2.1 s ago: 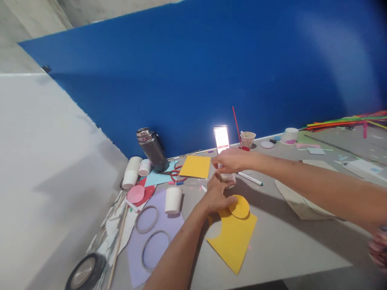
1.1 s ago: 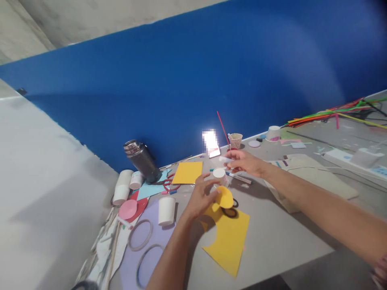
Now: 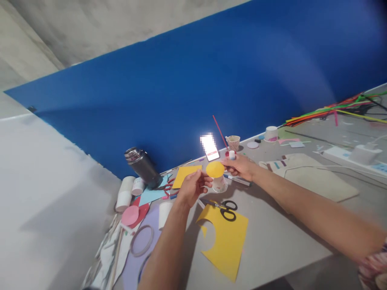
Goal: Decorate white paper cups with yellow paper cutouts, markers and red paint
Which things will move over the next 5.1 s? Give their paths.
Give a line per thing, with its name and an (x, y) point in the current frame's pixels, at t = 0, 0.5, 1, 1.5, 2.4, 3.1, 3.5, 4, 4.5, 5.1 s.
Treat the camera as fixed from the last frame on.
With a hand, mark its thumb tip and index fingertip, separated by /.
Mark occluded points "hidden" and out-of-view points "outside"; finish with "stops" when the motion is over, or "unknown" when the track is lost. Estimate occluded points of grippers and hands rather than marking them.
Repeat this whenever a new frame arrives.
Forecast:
small white glue bottle: (232, 156) (229, 163) (228, 165) (231, 162) (227, 168) (226, 171) stops
left hand: (207, 169)/(207, 176) (213, 176)/(209, 180) (213, 177)/(210, 182) (207, 173)/(206, 173) (211, 177)/(212, 171) (213, 178)/(213, 171) (215, 184)/(211, 170) (213, 183)/(212, 181) (213, 182)/(214, 180) (213, 181)/(216, 182)
right hand: (217, 164)/(225, 164) (217, 170)/(225, 172) (219, 171)/(226, 175) (221, 167)/(223, 168) (218, 173)/(214, 170) (218, 177)/(215, 172) stops

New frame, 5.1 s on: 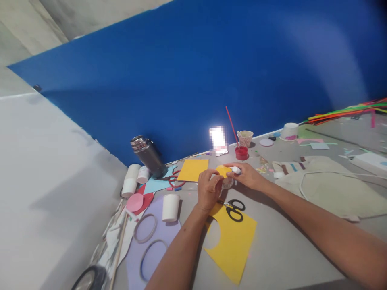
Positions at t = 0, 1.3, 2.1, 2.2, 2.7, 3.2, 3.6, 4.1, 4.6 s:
yellow paper circle: (224, 171) (224, 171) (214, 167) (209, 166) (212, 166) (212, 167) (212, 165) (204, 170) (203, 173)
decorated paper cup: (227, 182) (227, 182) (224, 177) (221, 173) (224, 171) (223, 174) (224, 168) (217, 172) (216, 174)
small white glue bottle: (236, 170) (237, 172) (244, 163) (242, 165) (244, 166) (243, 168) (244, 169) (233, 192) (230, 195)
left hand: (221, 177)/(224, 179) (218, 175)/(219, 167) (224, 177)/(209, 161) (221, 174)/(206, 160) (204, 165)/(206, 156) (213, 169)/(211, 159) (197, 164)/(205, 159) (197, 163)/(207, 159) (198, 164)/(210, 161)
right hand: (227, 173)/(222, 168) (228, 173)/(224, 167) (231, 166)/(234, 169) (228, 167)/(234, 174) (228, 169)/(235, 173) (228, 172)/(235, 176) (227, 171)/(237, 178) (225, 181)/(227, 186) (223, 184)/(226, 188)

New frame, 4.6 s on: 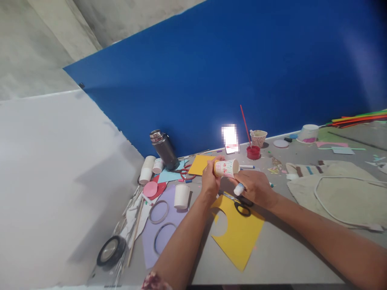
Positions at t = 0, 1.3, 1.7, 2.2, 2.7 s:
yellow paper circle: (213, 167) (217, 171) (218, 172) (219, 168) (224, 158)
small white glue bottle: (239, 189) (248, 171) (248, 171) (252, 166) (259, 163)
left hand: (210, 158)/(221, 157) (213, 159)/(222, 159) (217, 159)/(222, 159) (205, 158)/(216, 154) (220, 165)/(220, 153)
right hand: (233, 178)/(235, 183) (231, 174)/(240, 182) (231, 175)/(238, 180) (235, 169)/(241, 174) (240, 165)/(248, 171)

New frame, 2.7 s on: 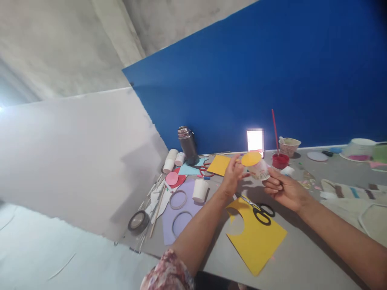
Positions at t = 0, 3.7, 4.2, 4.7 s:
yellow paper circle: (251, 159) (145, 188) stops
decorated paper cup: (259, 169) (153, 185) stops
small white glue bottle: (287, 172) hidden hidden (269, 182)
plain white paper cup: (200, 190) (200, 190) (231, 182) (243, 183)
left hand: (244, 166)/(244, 155) (189, 169)/(181, 163) (234, 189)/(227, 162) unknown

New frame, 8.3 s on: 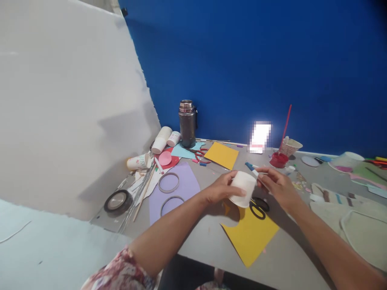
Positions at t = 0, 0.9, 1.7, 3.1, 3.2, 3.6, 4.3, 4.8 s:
plain white paper cup: (242, 188) (248, 195) (264, 241) (222, 159) (222, 162) (225, 170) stops
white marker with dark blue cap: (253, 171) (248, 178) hidden (250, 174) stops
white marker with pink end: (228, 180) (228, 180) (222, 180) (290, 178) (282, 178) (264, 184) (263, 185) (267, 183)
left hand: (248, 195)/(249, 180) (252, 197)/(252, 188) (260, 260)/(266, 242) (218, 145)/(230, 151) (218, 148)/(229, 154) (222, 157)/(230, 165) stops
right hand: (257, 174)/(255, 174) (253, 183)/(250, 182) (225, 183)/(230, 190) (284, 174)/(271, 169) (271, 175)/(264, 170) (250, 180)/(247, 175) (249, 179)/(246, 178) (256, 175)/(252, 174)

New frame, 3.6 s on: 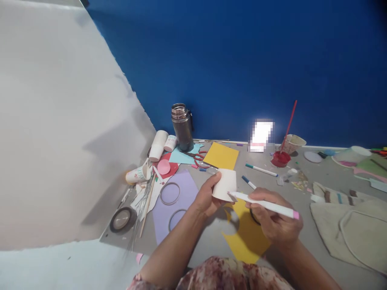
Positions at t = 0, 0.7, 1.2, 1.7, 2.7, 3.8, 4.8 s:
plain white paper cup: (225, 184) (226, 185) (225, 185) (220, 202) (159, 232) (224, 182) (225, 183)
white marker with pink end: (265, 205) (264, 205) (269, 202) (240, 161) (224, 147) stops
white marker with coral end: (158, 174) (158, 174) (158, 174) (158, 174) (154, 174) (260, 193) (260, 205)
left hand: (221, 171)/(230, 177) (222, 172)/(232, 178) (221, 172)/(231, 177) (215, 186)/(223, 188) (147, 218)/(166, 217) (220, 169)/(228, 173) (223, 170)/(227, 174)
right hand: (251, 204)/(248, 199) (250, 203)/(246, 202) (257, 199)/(253, 198) (241, 162)/(237, 157) (151, 181)/(154, 173) (260, 195)/(254, 191) (254, 202)/(250, 202)

